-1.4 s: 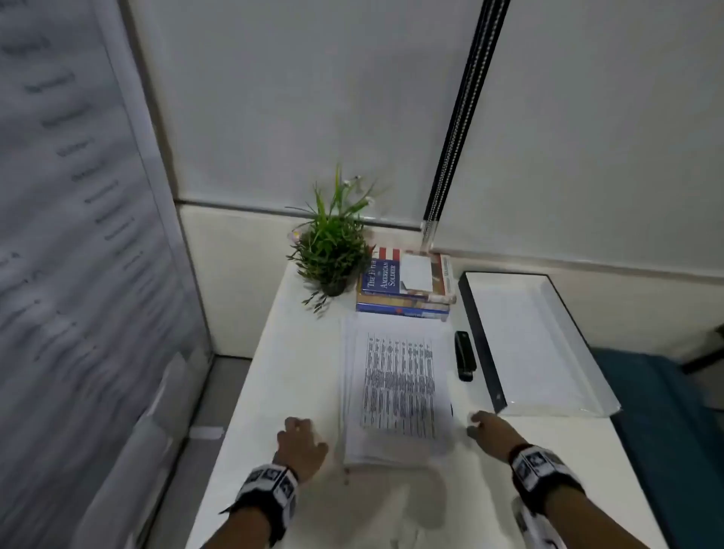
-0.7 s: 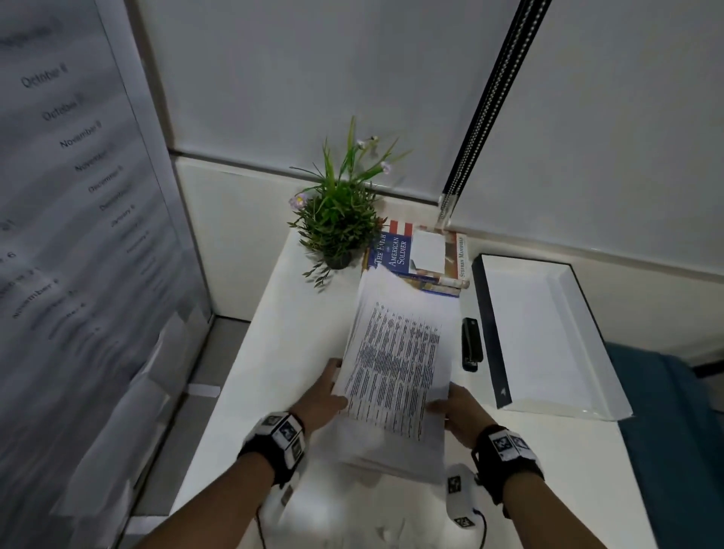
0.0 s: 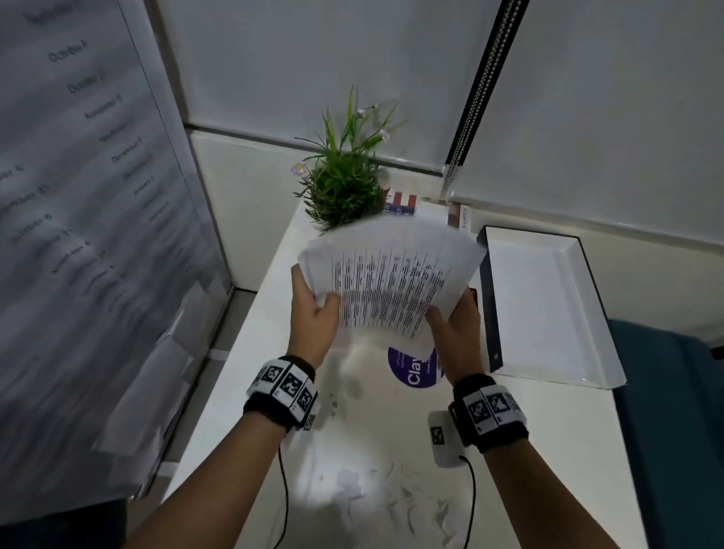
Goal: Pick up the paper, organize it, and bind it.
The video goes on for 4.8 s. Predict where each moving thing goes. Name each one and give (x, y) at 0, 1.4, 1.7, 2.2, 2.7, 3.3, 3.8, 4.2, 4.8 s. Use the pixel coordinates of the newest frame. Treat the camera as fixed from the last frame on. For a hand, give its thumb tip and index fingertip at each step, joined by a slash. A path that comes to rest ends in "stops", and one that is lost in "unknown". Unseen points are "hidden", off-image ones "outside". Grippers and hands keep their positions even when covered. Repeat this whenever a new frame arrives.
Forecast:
stack of printed paper: (388, 289) (388, 306) (387, 309) (383, 296) (369, 363) (373, 363) (371, 360) (357, 368) (366, 374)
black stapler: (469, 311) (469, 311) (469, 311) (469, 311) (469, 311) (466, 298) (411, 258) (372, 253) (372, 251)
left hand: (331, 291)/(324, 256) (338, 296)/(337, 277) (337, 304)/(337, 283) (343, 269)/(333, 246) (338, 322)/(333, 310) (344, 316)/(344, 305) (346, 311)/(347, 293) (347, 304)/(351, 290) (350, 307)/(354, 298)
right hand: (426, 302)/(431, 280) (425, 312)/(426, 302) (420, 314)/(427, 295) (429, 280)/(430, 270) (411, 330)/(404, 315) (461, 311)/(478, 302) (400, 257)/(412, 244) (363, 239)/(370, 245) (365, 241)/(367, 244)

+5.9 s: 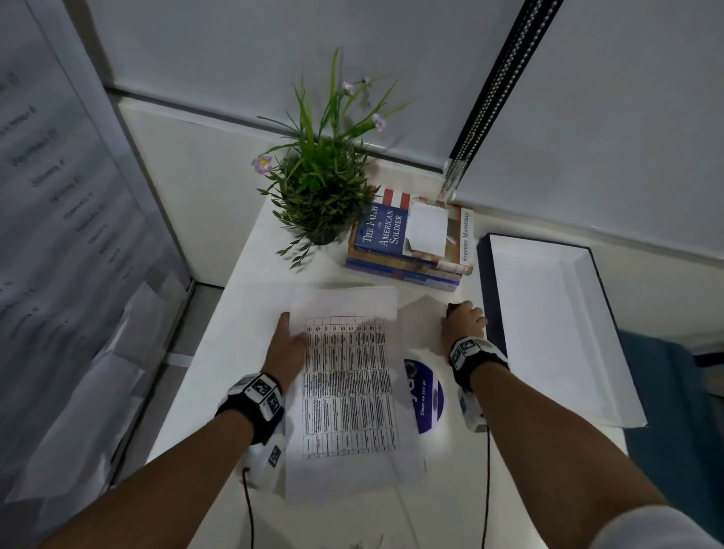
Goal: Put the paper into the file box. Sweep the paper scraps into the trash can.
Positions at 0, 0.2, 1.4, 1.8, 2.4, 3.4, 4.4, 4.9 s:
stack of printed paper: (348, 388) (346, 386) (529, 324) (529, 325) (513, 316) stops
black stapler: (454, 311) (455, 313) (457, 331) stops
left hand: (304, 331)/(285, 310) (298, 331)/(291, 307) (506, 371)/(493, 345) (530, 366)/(507, 343) (506, 353)/(485, 325) unknown
right hand: (450, 313)/(462, 313) (450, 317)/(461, 317) (596, 391)/(593, 376) (604, 370)/(598, 359) (581, 362)/(585, 355) unknown

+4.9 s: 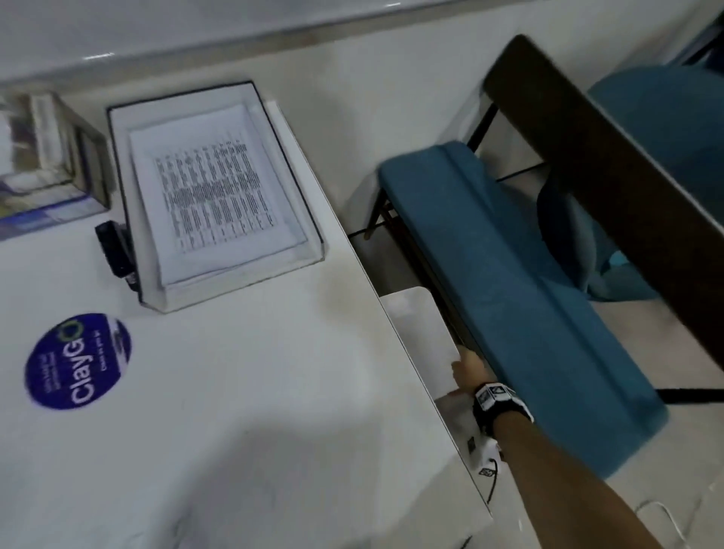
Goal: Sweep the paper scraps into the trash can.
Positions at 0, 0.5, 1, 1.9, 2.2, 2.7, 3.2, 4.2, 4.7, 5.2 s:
white trash can: hidden hidden (422, 317) (420, 311) (420, 308) (421, 306) (414, 306) (419, 326) (412, 328) (413, 330)
pile of paper scraps: hidden outside (175, 545) (222, 533) (227, 506) (235, 514) (227, 497) (237, 457) (230, 449) (239, 420)

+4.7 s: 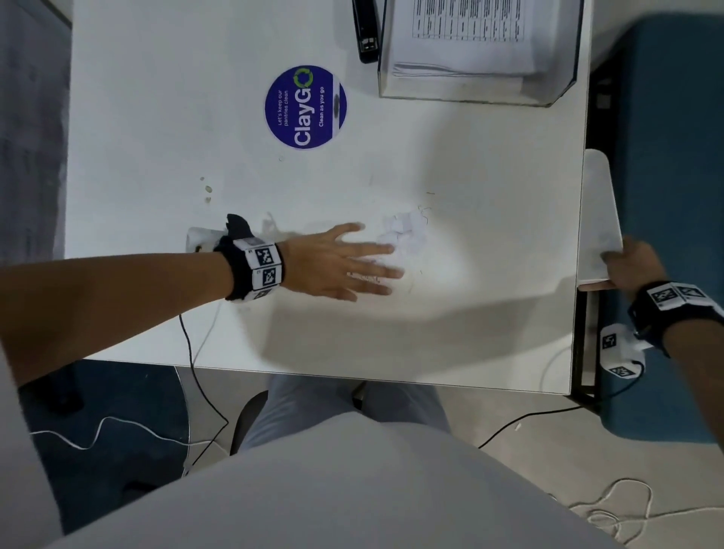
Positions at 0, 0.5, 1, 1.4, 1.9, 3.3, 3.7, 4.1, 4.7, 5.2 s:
white trash can: (600, 220) (596, 223) (598, 215) (601, 219) (597, 234) (600, 217) (604, 221) (606, 215) (609, 196) (607, 222)
pile of paper scraps: (398, 235) (409, 218) (415, 212) (415, 212) (422, 210) (528, 214) (539, 220) (563, 210) hidden hidden
left hand: (362, 292)/(394, 279) (385, 265)/(414, 263) (356, 207)/(372, 182) (364, 286)/(374, 191) (395, 238)/(404, 144) (563, 220)/(536, 182) (520, 249)/(473, 217) (574, 235)/(534, 200) (634, 267)/(641, 238) (541, 204)/(515, 163)
right hand: (615, 260)/(610, 250) (606, 258)/(596, 247) (611, 254)/(601, 242) (617, 257)/(612, 245) (611, 272)/(600, 259) (624, 257)/(622, 245) (636, 266)/(626, 250) (645, 260)/(630, 237) (644, 258)/(631, 237) (644, 270)/(639, 244)

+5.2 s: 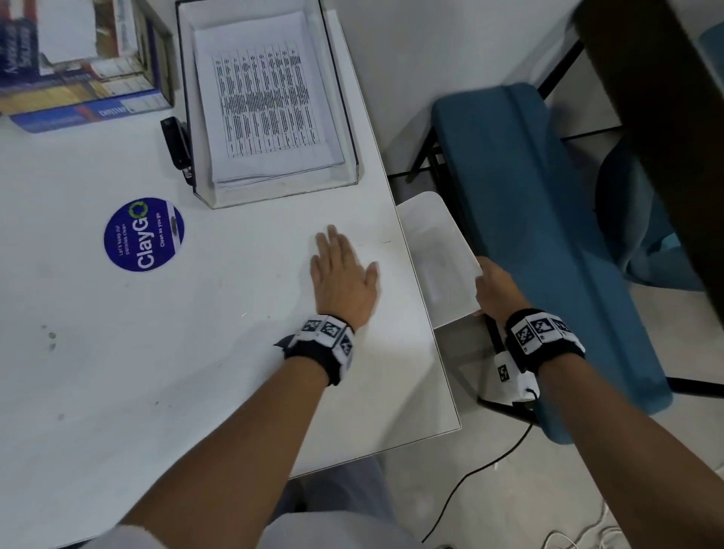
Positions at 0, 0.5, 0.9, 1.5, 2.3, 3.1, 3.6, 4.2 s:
white trash can: (441, 259) (447, 250) (443, 257) (443, 255) (435, 234) (442, 252) (442, 247) (442, 255)
left hand: (370, 263)/(340, 235) (447, 287)/(438, 263) (212, 345)/(173, 327) (398, 298)/(367, 268) (466, 288)/(449, 259) (366, 273)/(319, 257) (443, 314)/(452, 305) (318, 344)/(271, 332)
right hand: (481, 291)/(473, 270) (489, 283)/(477, 267) (486, 282)/(477, 269) (486, 278)/(473, 265) (485, 268)/(472, 256) (486, 274)/(473, 260) stops

